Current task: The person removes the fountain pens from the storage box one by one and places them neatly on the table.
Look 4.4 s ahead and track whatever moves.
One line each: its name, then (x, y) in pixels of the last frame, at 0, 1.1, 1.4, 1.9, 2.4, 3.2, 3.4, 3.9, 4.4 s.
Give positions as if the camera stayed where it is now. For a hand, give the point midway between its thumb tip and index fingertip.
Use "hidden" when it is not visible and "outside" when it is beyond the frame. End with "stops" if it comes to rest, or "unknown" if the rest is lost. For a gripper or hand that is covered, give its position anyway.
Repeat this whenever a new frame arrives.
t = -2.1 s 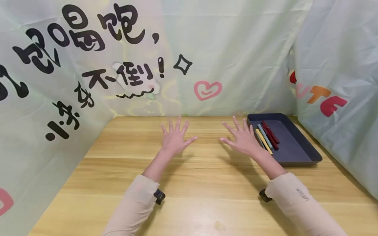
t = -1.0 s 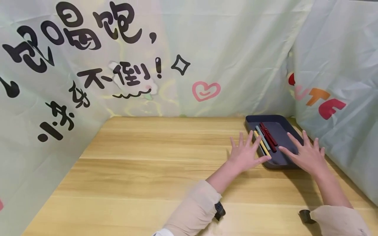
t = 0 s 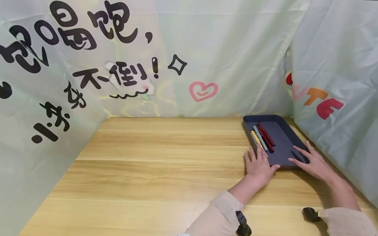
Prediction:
dark blue storage tray: (275, 140) (266, 142) (264, 142) (262, 142) (255, 143) (243, 143) (240, 143) (232, 144) (225, 145)
left hand: (276, 157) (265, 154) (264, 155) (261, 156) (255, 157) (241, 158) (238, 158) (229, 159) (222, 160)
right hand: (297, 154) (286, 157) (286, 155) (284, 158) (277, 158) unknown

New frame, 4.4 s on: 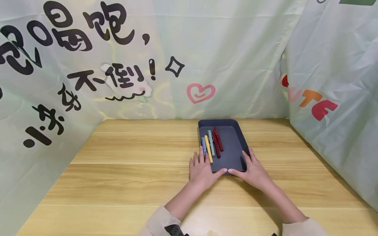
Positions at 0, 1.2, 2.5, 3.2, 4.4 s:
dark blue storage tray: (223, 146) (212, 148) (198, 152) (191, 153) (183, 154)
right hand: (241, 161) (230, 163) (214, 168) (206, 169) (197, 172)

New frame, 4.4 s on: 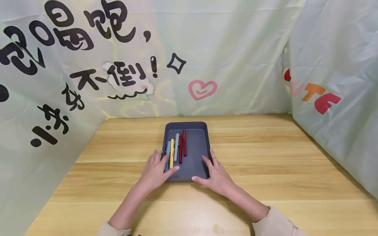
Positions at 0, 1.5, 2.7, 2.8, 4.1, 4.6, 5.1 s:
red fountain pen: (185, 143) (183, 142) (189, 141) (189, 141) (214, 138) (218, 146) (218, 149)
left hand: (176, 160) (176, 149) unknown
right hand: (201, 168) (185, 145) (191, 145) (192, 145) (216, 143) (221, 149) (221, 153)

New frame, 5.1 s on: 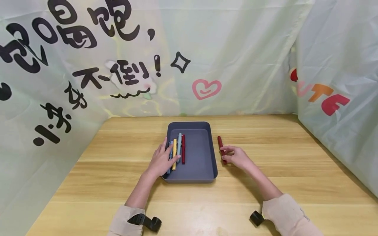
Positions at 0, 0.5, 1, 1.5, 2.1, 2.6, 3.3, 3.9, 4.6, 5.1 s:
right hand: (225, 154) (225, 154) (224, 155) (226, 152) (216, 148) (195, 147) (184, 155) (186, 156) (190, 153) (190, 155)

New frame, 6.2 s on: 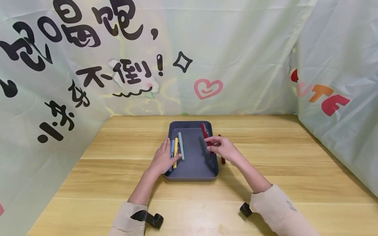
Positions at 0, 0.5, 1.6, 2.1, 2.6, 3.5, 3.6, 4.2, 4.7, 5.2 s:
red fountain pen: (207, 139) (222, 138) (229, 149) stops
right hand: (209, 145) (225, 144) (231, 153) stops

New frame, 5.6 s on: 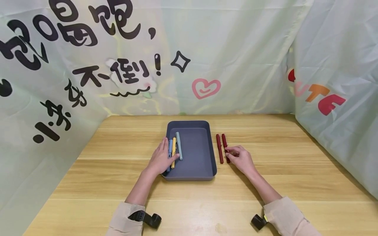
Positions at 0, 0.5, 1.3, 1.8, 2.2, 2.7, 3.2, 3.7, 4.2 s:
right hand: (230, 152) (227, 149) (193, 143) (181, 144) (181, 146) (181, 150) (182, 151) (183, 149) (184, 148)

